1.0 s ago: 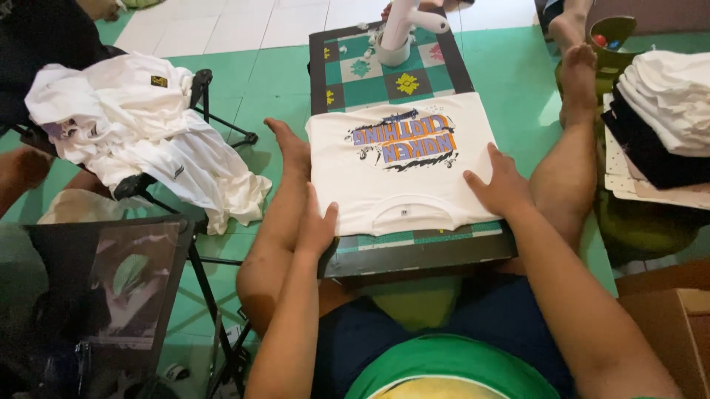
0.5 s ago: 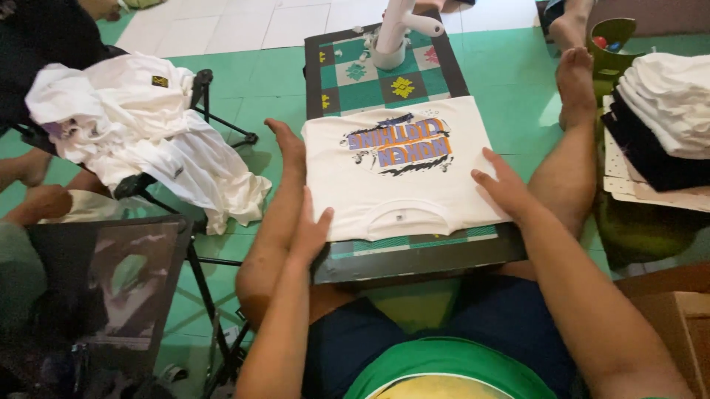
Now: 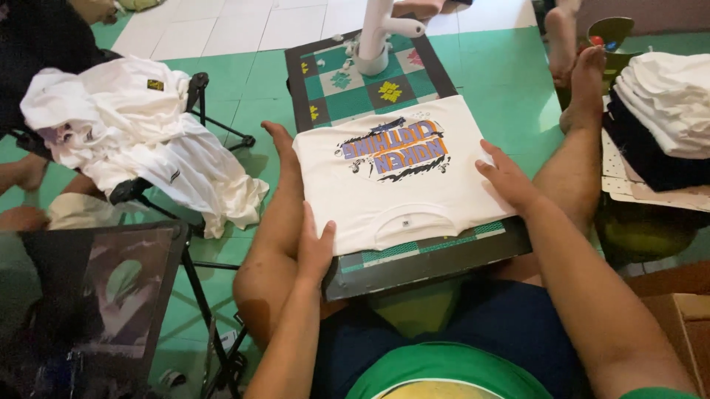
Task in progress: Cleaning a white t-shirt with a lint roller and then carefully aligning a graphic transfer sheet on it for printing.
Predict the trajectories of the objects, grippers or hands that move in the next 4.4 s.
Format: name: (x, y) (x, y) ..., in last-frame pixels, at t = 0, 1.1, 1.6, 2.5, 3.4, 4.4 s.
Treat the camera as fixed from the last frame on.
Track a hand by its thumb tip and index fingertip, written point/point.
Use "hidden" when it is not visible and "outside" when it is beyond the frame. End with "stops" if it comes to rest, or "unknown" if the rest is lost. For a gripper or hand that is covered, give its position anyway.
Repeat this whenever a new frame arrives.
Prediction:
left hand: (331, 220)/(304, 200) (366, 189)/(347, 170) (368, 142)/(346, 125) (382, 152)/(363, 134) (392, 179)/(380, 160) (344, 201)/(325, 181)
right hand: (477, 161)/(485, 143) (422, 158)/(435, 133) (419, 122)/(427, 104) (386, 173)/(386, 150) (403, 187)/(407, 159) (468, 172)/(483, 148)

